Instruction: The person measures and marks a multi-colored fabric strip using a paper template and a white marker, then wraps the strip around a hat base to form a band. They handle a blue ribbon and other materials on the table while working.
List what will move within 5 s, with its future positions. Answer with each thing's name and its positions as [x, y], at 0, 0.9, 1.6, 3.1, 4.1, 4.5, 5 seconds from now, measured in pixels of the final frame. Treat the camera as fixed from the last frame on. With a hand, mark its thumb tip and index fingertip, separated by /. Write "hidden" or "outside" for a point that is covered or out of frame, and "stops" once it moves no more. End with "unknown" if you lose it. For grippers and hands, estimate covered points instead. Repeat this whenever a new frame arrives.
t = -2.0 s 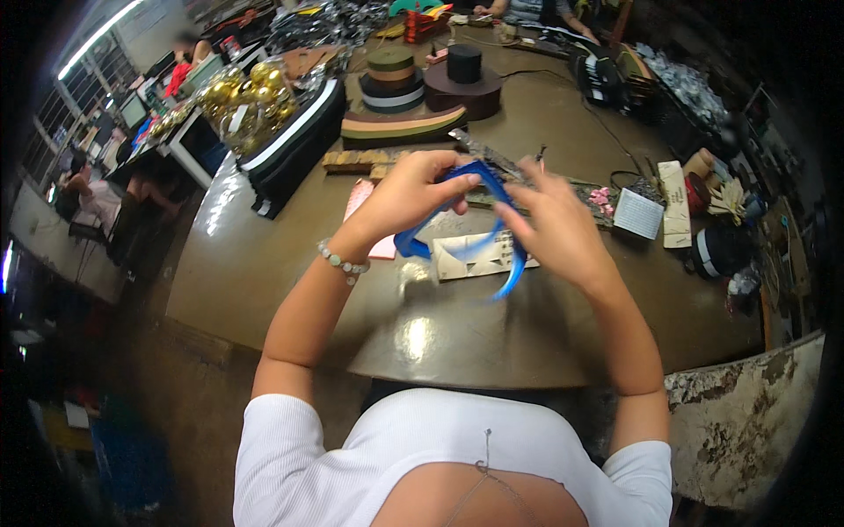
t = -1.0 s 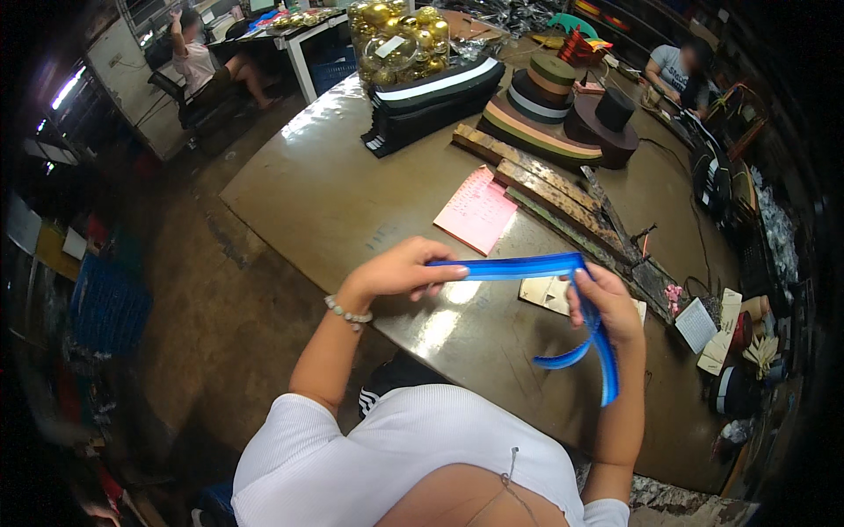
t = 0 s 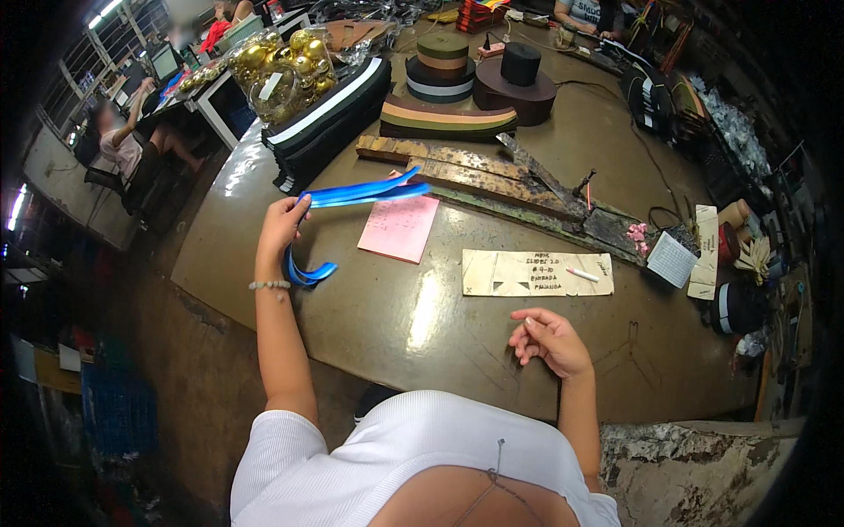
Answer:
cream paper template with cutouts: [537, 274] [537, 274] [560, 286] [691, 297] [672, 310] stops
white marker: [583, 275] [576, 272] [620, 284] [702, 313] [723, 257] [728, 237] [741, 295]
bundle of cream paper patterns: [753, 256] [753, 256] [753, 256] [753, 256] [753, 262] [764, 242] [764, 242]
left hand: [306, 194]/[306, 212] [610, 501]/[628, 454] [488, 321]/[520, 283] [461, 292]/[468, 272] [419, 291]/[417, 266] [415, 285]/[410, 259] [428, 283]/[425, 258]
right hand: [528, 324]/[510, 318] [579, 279]/[582, 269] [587, 289]/[608, 285] [679, 318]/[691, 316] [750, 258]/[749, 281] [708, 241]/[726, 248] [710, 293]/[727, 303]

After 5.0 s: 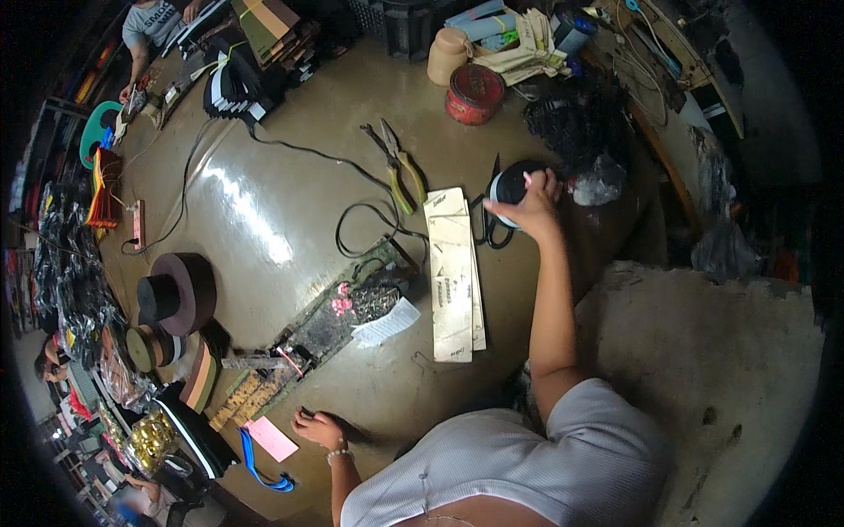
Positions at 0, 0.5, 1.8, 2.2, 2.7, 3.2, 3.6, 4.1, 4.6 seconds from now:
cream paper template with cutouts: [450, 274] [450, 274] [450, 274] [450, 274] [457, 250] [511, 100] [504, 224] [497, 238] [497, 238]
cream paper template: [477, 287] [477, 287] [477, 287] [477, 287] [481, 276] [541, 108] hidden hidden hidden
white marker: [527, 178] [537, 129] [389, 82] [431, 94] [483, 191] [519, 52] [373, 106] [205, 227] [203, 220]
black and white webbing roll stack: [520, 191] [521, 140] [508, 134] stops
black scissors: [494, 217] [494, 217] [404, 101] [412, 106] stops
yellow-handled pliers: [400, 167] [400, 167] [421, 132] [419, 126] [416, 116] stops
large brown webbing roll: [183, 292] [183, 292] [183, 292] [183, 292] [183, 292] [183, 292] [183, 292] [189, 290] [178, 270]
small black webbing roll: [157, 296] [157, 296] [157, 296] [157, 296] [157, 296] [157, 296] [157, 296] [162, 288] [155, 260]
left hand: [313, 417]/[296, 410] [313, 416]/[297, 408] [320, 418]/[307, 411] [321, 416]/[299, 411] [320, 413]/[301, 406] [339, 443]/[324, 439] [210, 418]/[204, 409] [169, 318]/[179, 301] [158, 294]/[161, 289]
right hand: [485, 198]/[523, 169] [501, 143]/[546, 131] [398, 114]/[405, 87] [405, 121]/[427, 97] [454, 209]/[478, 183] [507, 64]/[510, 50] [507, 181]/[514, 161] [183, 246]/[198, 237] [180, 255]/[202, 219]

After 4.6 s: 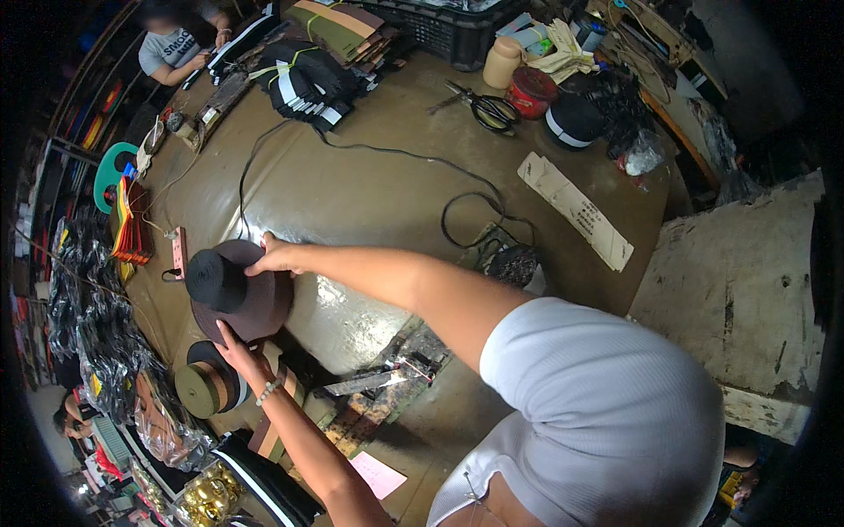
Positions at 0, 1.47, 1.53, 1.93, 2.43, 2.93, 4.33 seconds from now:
white marker: [268, 237] [632, 200] [632, 199] [630, 195] [647, 163] [639, 143] hidden
black and white webbing roll stack: [575, 120] [631, 192] [632, 192] [630, 191] [638, 158] [596, 118] [596, 118]
large brown webbing roll: [243, 294] [600, 142] [599, 141] [586, 134] [645, 108] [645, 108] hidden
small black webbing roll: [215, 279] [628, 117] [628, 117] [612, 113] [666, 63] [665, 37] [602, 149]
left hand: [218, 322]/[216, 320] [562, 138]/[540, 126] [558, 138]/[538, 125] [537, 122]/[515, 119] [605, 102]/[577, 57] [582, 60]/[543, 18] [207, 406]/[208, 410]
right hand: [245, 276]/[263, 240] [609, 208]/[639, 201] [609, 206]/[639, 199] [608, 204]/[636, 195] [619, 173]/[647, 154] [600, 145]/[631, 131] [440, 144]/[403, 158]

